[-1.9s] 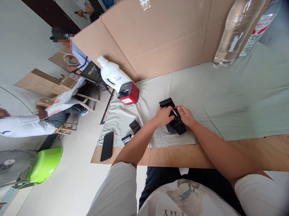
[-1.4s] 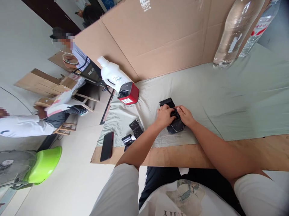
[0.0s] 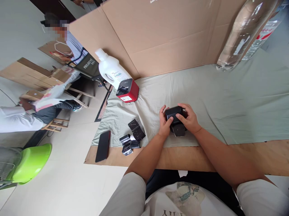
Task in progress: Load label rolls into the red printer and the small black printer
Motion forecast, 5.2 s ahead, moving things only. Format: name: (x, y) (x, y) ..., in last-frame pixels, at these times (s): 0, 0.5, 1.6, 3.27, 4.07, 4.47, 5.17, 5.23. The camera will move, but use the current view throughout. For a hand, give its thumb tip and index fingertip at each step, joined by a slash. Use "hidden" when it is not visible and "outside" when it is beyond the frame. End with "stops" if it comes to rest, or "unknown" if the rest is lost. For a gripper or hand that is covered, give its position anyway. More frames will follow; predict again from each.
small black label printer: (175, 119) (176, 117) (227, 78) stops
red label printer with black lid: (128, 91) (128, 91) (128, 91) (133, 90) (179, 106) (177, 109) stops
left hand: (172, 116)/(167, 106) (172, 112)/(171, 111) (175, 118)/(175, 117) (135, 92)/(116, 84) (166, 113)/(159, 105) (168, 113)/(167, 105) (168, 117)/(168, 104) (168, 117)/(167, 103)
right hand: (177, 113)/(177, 105) (175, 112)/(177, 106) (230, 71)/(230, 73) (169, 121)/(168, 122) unknown

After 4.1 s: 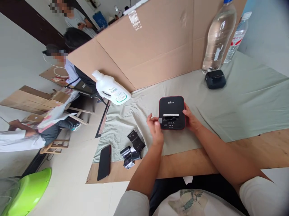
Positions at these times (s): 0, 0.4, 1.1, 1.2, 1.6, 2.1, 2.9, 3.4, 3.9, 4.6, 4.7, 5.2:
black label roll: hidden hidden hidden hidden (169, 113) (169, 113) (170, 110) (118, 133) (117, 139) stops
black label roll: (135, 139) (135, 139) (135, 139) (135, 139) (135, 139) (135, 139) (135, 139) (135, 139) (134, 138) (169, 113) stops
left hand: (160, 120)/(154, 114) (163, 120)/(162, 113) (163, 124)/(162, 111) (163, 124)/(162, 111) (162, 123)/(161, 111) (158, 118)/(162, 115) (171, 115)/(172, 108) (124, 134)/(124, 130) (132, 137)/(136, 129) (169, 117)/(172, 110) (170, 114)/(172, 109) (170, 108)/(170, 103)

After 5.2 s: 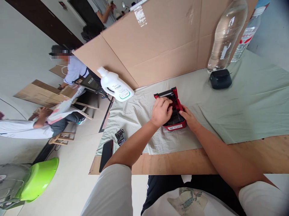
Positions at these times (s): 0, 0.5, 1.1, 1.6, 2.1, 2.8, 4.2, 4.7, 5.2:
small black label printer: (220, 79) (220, 79) (220, 79) (220, 79) (220, 79) (220, 79) (218, 79) (169, 111) (173, 118)
red label printer with black lid: (173, 115) (173, 114) (173, 114) (172, 114) (161, 110) hidden (124, 102) stops
left hand: (172, 106)/(172, 101) (160, 116)/(161, 108) (163, 122)/(165, 115) (163, 122)/(159, 112) (146, 112)/(151, 108) unknown

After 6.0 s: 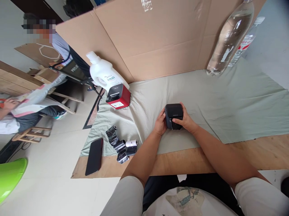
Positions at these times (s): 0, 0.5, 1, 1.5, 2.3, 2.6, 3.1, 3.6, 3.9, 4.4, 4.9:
small black label printer: (174, 116) (176, 118) (175, 124) stops
black label roll: hidden (176, 119) (176, 119) (176, 121) (176, 120) (175, 121) (162, 118) (120, 129) (123, 128) stops
black label roll: (111, 131) (111, 131) (111, 131) (111, 131) (111, 131) (111, 131) (111, 131) (111, 131) (111, 131) (112, 133) (105, 138)
left hand: (166, 112)/(167, 107) (167, 113)/(170, 110) (167, 112)/(166, 115) (174, 117)/(175, 117) (175, 121)/(177, 120) (177, 123)/(178, 117) (163, 122)/(166, 115) (121, 133)/(124, 127) (124, 132)/(128, 125) (112, 135)/(114, 129) (105, 140)/(107, 132)
right hand: (172, 119)/(179, 101) (183, 106)/(181, 111) (178, 110)/(179, 116) stops

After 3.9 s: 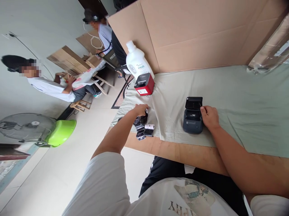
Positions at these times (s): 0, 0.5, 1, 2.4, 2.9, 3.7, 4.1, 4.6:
small black label printer: (193, 118) (193, 118) (193, 117) (193, 117) (194, 121) (193, 121) (222, 95) (259, 85)
black label roll: (137, 121) (135, 114) (130, 116) stops
black label roll: (140, 129) (140, 129) (140, 129) (194, 116) hidden hidden hidden hidden
left hand: (144, 115)/(148, 110) (135, 116)/(137, 112) (129, 119)/(131, 113) (191, 117)/(191, 118) (189, 120)/(182, 108) (188, 120)/(184, 109) (192, 125)/(191, 121) (191, 125)/(192, 122)
right hand: (201, 106)/(199, 111) (201, 107)/(199, 110) (200, 107)/(199, 110) (203, 104)/(200, 102) (196, 108)/(199, 108) (190, 121)/(191, 110) (224, 86)/(227, 88) (264, 77)/(267, 79)

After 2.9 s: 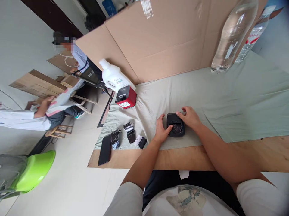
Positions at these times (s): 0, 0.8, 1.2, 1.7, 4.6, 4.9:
small black label printer: (176, 124) (173, 125) (195, 95) (222, 81) stops
red label printer with black lid: (126, 98) (126, 98) (126, 98) (126, 98) (174, 120) (173, 119)
left hand: (172, 125)/(164, 114) (170, 125)/(166, 114) (175, 128)/(175, 125) (174, 129)/(175, 126) (162, 124)/(161, 113) (162, 125)/(160, 114)
right hand: (176, 111)/(180, 111) (172, 126)/(172, 114) (195, 88)/(197, 89) (223, 75)/(226, 76) (184, 108)/(180, 102) (175, 129)/(178, 127)

